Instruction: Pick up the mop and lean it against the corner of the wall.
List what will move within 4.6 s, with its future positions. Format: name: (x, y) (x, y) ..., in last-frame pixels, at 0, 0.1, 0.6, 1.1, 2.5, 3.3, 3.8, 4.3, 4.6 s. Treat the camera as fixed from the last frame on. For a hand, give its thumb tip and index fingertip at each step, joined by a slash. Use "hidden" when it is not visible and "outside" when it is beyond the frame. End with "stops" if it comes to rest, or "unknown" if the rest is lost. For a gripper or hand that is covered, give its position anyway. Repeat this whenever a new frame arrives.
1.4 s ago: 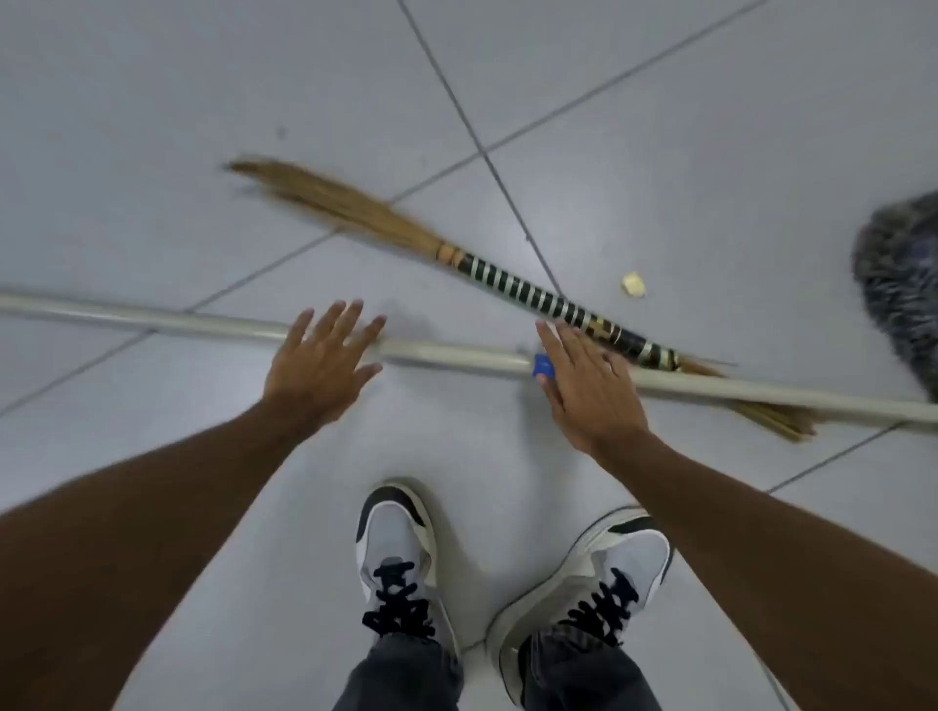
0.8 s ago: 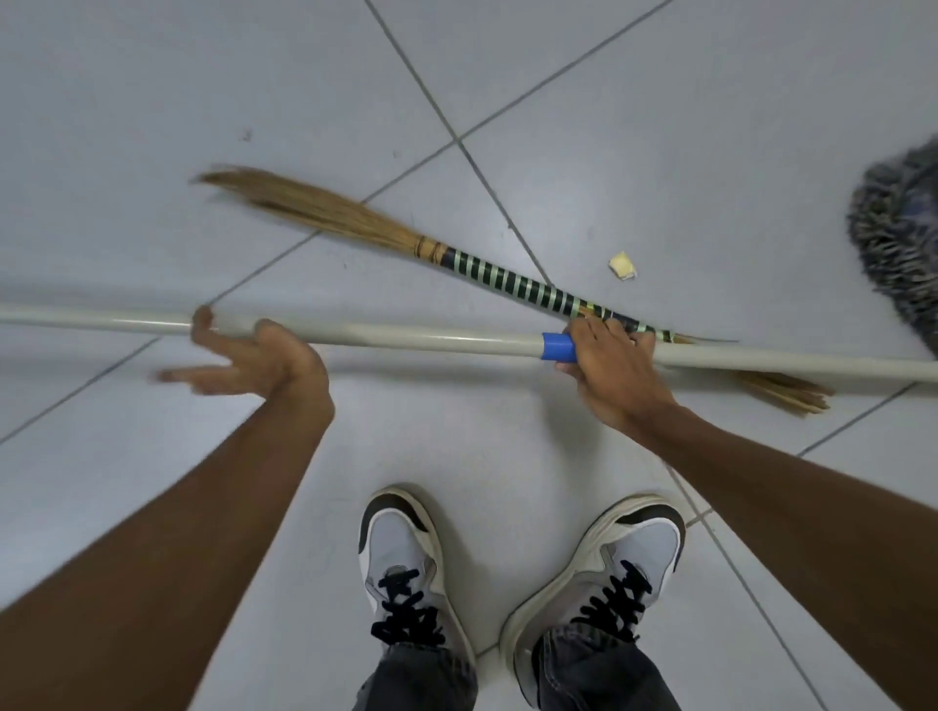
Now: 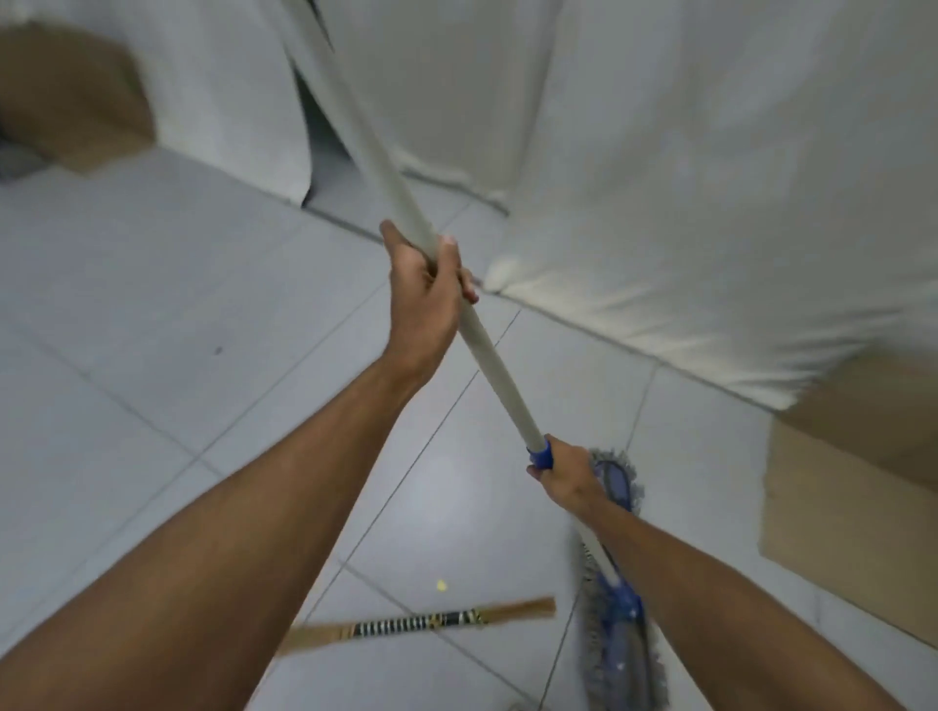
flat mop with white pole: (539, 456) (609, 423) outside outside outside outside outside outside outside
left hand: (446, 238)/(430, 237) (579, 107)/(558, 103) unknown
right hand: (532, 469)/(534, 457) (585, 444)/(587, 433) outside outside outside outside outside outside outside

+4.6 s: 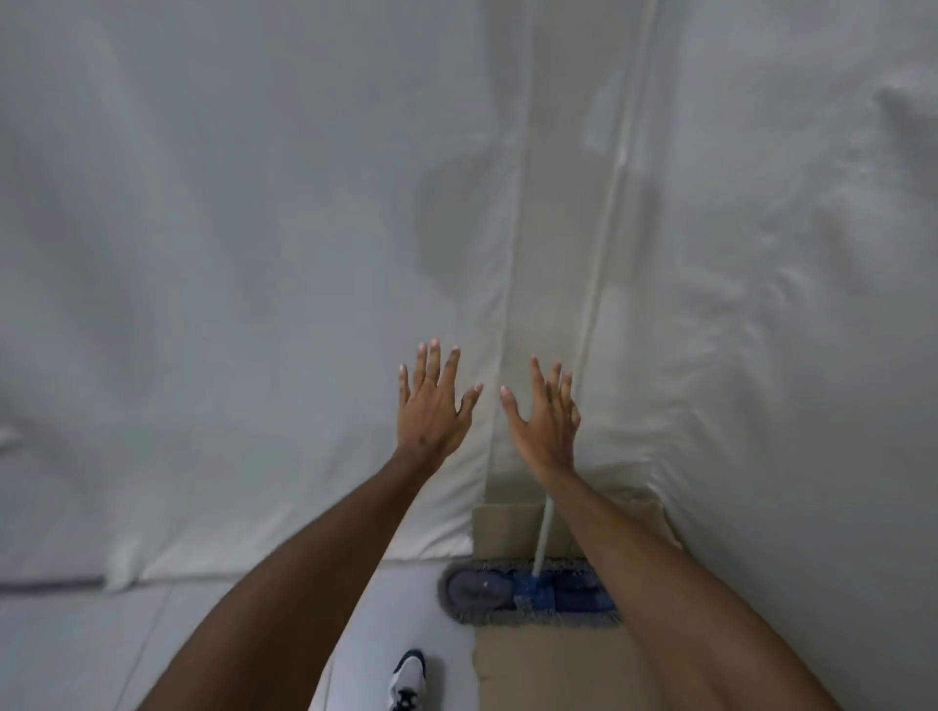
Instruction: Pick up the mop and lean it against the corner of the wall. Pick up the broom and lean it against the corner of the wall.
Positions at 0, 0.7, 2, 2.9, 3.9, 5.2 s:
straw broom with striped handle: hidden hidden outside outside (52, 697) (489, 656)
left hand: (475, 383)/(451, 348) outside outside outside outside/(62, 630) (481, 657)/(484, 645)
right hand: (505, 391)/(537, 359) outside outside outside (531, 644)/(491, 597) (576, 658)/(569, 646)

